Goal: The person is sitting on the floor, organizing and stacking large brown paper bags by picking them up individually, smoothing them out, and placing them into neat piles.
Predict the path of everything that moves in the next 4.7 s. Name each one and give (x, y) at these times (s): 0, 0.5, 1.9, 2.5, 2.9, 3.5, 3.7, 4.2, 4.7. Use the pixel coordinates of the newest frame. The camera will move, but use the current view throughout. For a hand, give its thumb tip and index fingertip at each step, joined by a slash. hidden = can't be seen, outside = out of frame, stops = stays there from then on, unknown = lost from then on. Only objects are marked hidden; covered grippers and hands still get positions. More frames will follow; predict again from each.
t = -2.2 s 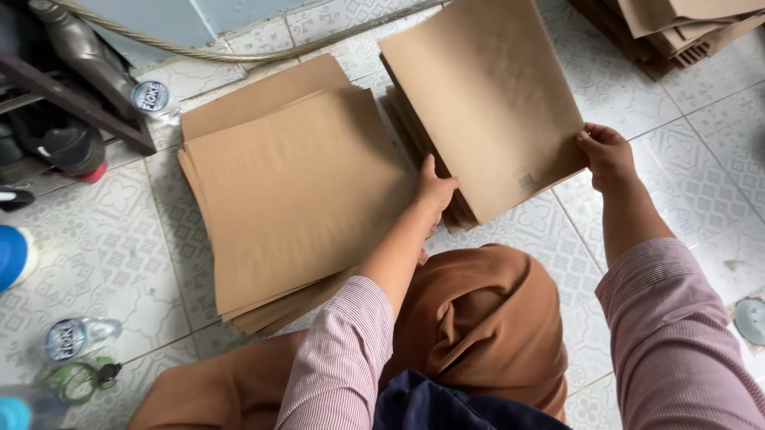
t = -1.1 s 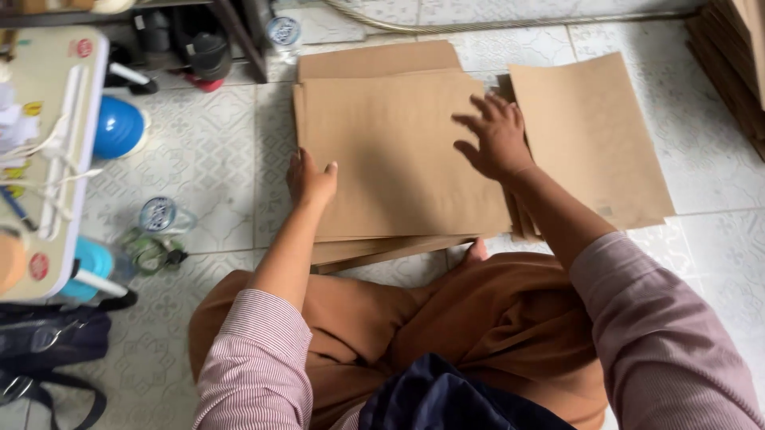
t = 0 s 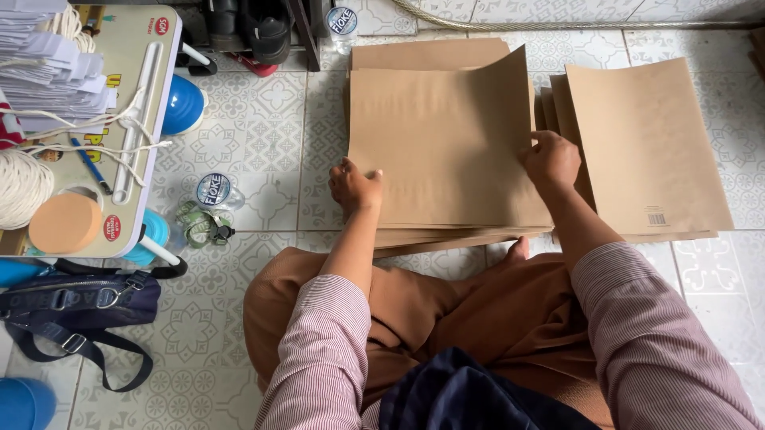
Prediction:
brown paper bag: (440, 143) (443, 138) (443, 125) (456, 117) (455, 116) (453, 109) (453, 105) (449, 115) (443, 113)
left hand: (378, 173)/(345, 162) (355, 164)/(345, 156) (353, 167)/(347, 154) (366, 176)/(353, 177) (354, 152)/(355, 158) (359, 152)/(344, 155) (359, 160)/(357, 167) (358, 169)/(353, 186) (358, 168)/(353, 181)
right hand: (530, 151)/(533, 138) (541, 139)/(539, 128) (556, 130)/(550, 124) (539, 172)/(556, 163) (551, 148)/(551, 156) (547, 147)/(552, 158) (543, 153)/(551, 165) (530, 166)/(543, 181) (522, 168)/(538, 182)

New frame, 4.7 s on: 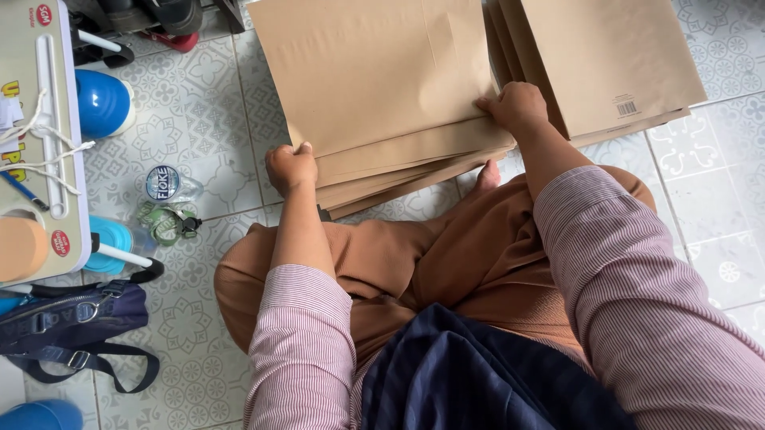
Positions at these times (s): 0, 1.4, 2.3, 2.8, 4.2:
brown paper bag: (377, 62) (375, 68) (381, 75) (379, 73) (386, 75)
left hand: (303, 145)/(302, 160) (337, 145)/(345, 127) (392, 144)/(393, 116) (400, 137)/(383, 114) (322, 142)/(289, 122)
right hand: (479, 104)/(499, 115) (466, 108)/(443, 103) (420, 129)/(423, 103) (409, 131)/(420, 100) (489, 115)/(495, 81)

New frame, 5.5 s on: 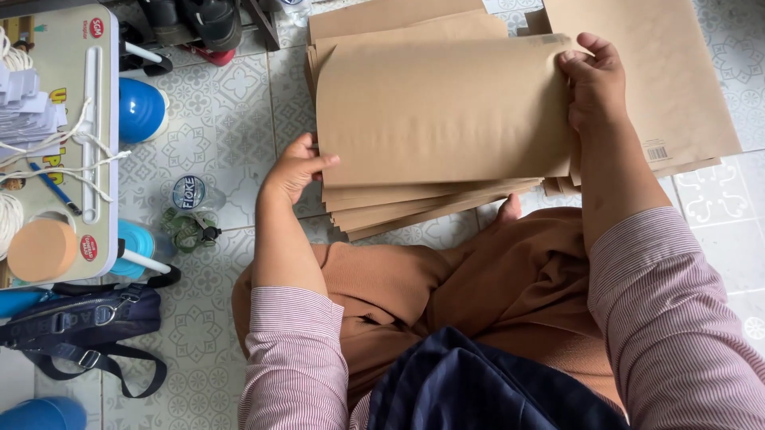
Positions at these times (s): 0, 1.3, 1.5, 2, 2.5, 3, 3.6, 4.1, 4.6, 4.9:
brown paper bag: (442, 110) (416, 86) (420, 84) (419, 89) (419, 97) (420, 89) (419, 87) (417, 81) stops
left hand: (334, 161)/(332, 141) (315, 136)/(319, 140) (320, 137)/(322, 143) (332, 146)/(322, 145) (334, 160)/(317, 146) (321, 138)/(323, 141) (333, 156)/(321, 138) (336, 144)/(325, 137) (319, 141)/(321, 149) (320, 149)/(322, 160)
right hand: (568, 55)/(583, 38) (528, 98)/(530, 101) (528, 97)/(531, 104) (531, 101)/(535, 103) (533, 98)/(536, 102) (532, 91)/(530, 101) (518, 110)/(523, 105) (523, 91)/(520, 101) (525, 99)/(525, 108) (519, 107)/(527, 116)

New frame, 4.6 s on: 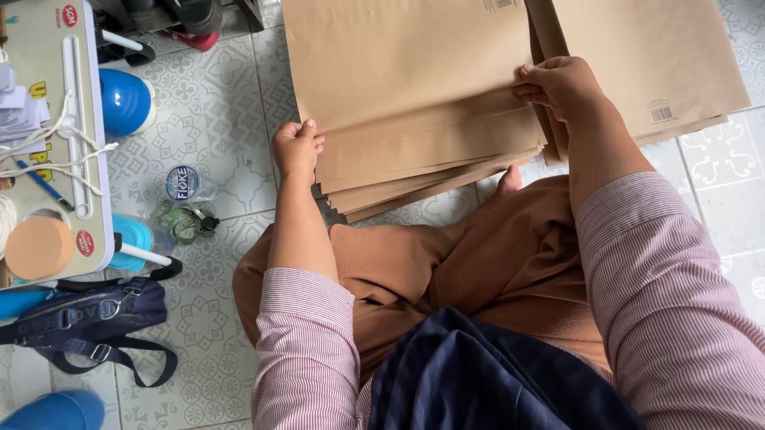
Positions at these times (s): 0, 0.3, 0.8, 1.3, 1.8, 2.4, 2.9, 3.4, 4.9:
brown paper bag: (409, 50) (406, 51) (399, 55) (400, 59) (397, 51) (396, 64) (395, 63) (394, 61) (406, 66)
left hand: (310, 124)/(312, 132) (312, 131)/(315, 144) (316, 137)/(318, 152) (321, 139)/(312, 125) (434, 115)/(413, 90) (434, 112)/(414, 89) (441, 115)/(413, 91) (438, 117)/(411, 92) (360, 124)/(336, 110)
right hand: (524, 67)/(525, 77) (519, 76)/(527, 86) (512, 93)/(521, 101) (514, 100)/(523, 107) (505, 103)/(516, 107) (512, 101)/(520, 110) (505, 109)/(522, 108) (474, 106)/(487, 79) (440, 128)/(440, 105)

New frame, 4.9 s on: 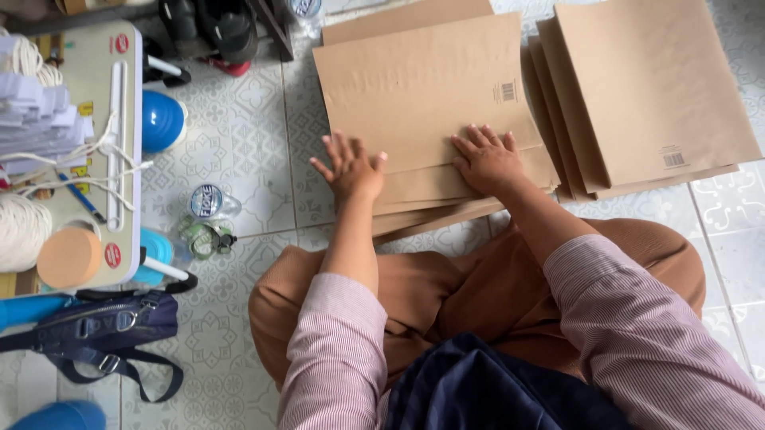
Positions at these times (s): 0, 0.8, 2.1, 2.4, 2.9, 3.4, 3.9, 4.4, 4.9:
brown paper bag: (424, 102) (441, 136) (576, 21) (642, 57) (632, 74) (649, 72) stops
brown paper bag: hidden (486, 66) (486, 66) (486, 66) (486, 66) (486, 66) (420, 113) (415, 111) (410, 102)
left hand: (378, 154)/(354, 139) (398, 172)/(393, 157) (529, 115)/(509, 74) (591, 129)/(564, 89) (592, 143)/(567, 109) (393, 116)/(368, 102) (356, 155)/(333, 148) (357, 155)/(338, 155) (357, 153)/(333, 148)
right hand: (454, 160)/(454, 139) (500, 108)/(497, 98) (715, 45)/(720, 41) (758, 83)/(763, 82) (716, 95)/(740, 82) (534, 67)/(532, 50) (508, 121)/(538, 105) (514, 117)/(516, 103) (511, 101)/(513, 90)

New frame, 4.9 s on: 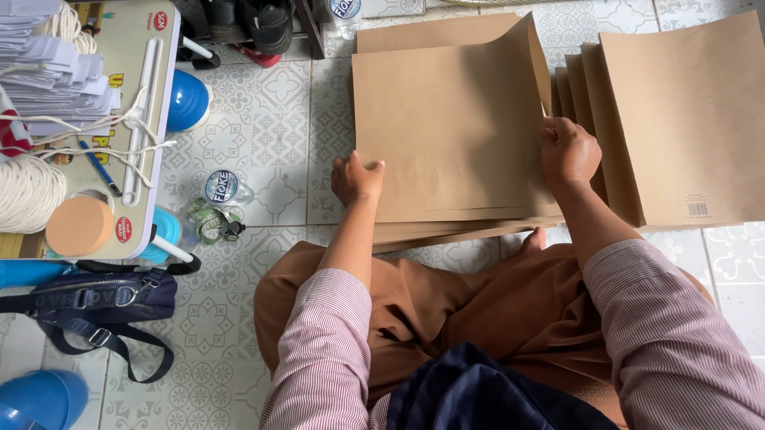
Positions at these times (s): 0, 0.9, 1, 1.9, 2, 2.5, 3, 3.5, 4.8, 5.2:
brown paper bag: (449, 125) (459, 134) (460, 120) (459, 121) (453, 117) (453, 107) (461, 107) (462, 102) (465, 102) (465, 95)
left hand: (380, 165)/(355, 155) (356, 152)/(355, 154) (350, 149)/(352, 152) (364, 161)/(353, 130) (358, 151)/(350, 131) (360, 165)/(351, 137) (364, 178)/(364, 158) (363, 170)/(362, 155) (366, 137)/(364, 146) (363, 147)/(364, 158)
right hand: (545, 134)/(547, 123) (561, 139)/(565, 144) (569, 122)/(570, 129) (569, 129)/(567, 138) (565, 141)/(561, 144) (559, 155)/(561, 154) (563, 153)/(565, 153) (573, 134)/(570, 141) (568, 125)/(565, 137) (569, 128)/(568, 140)

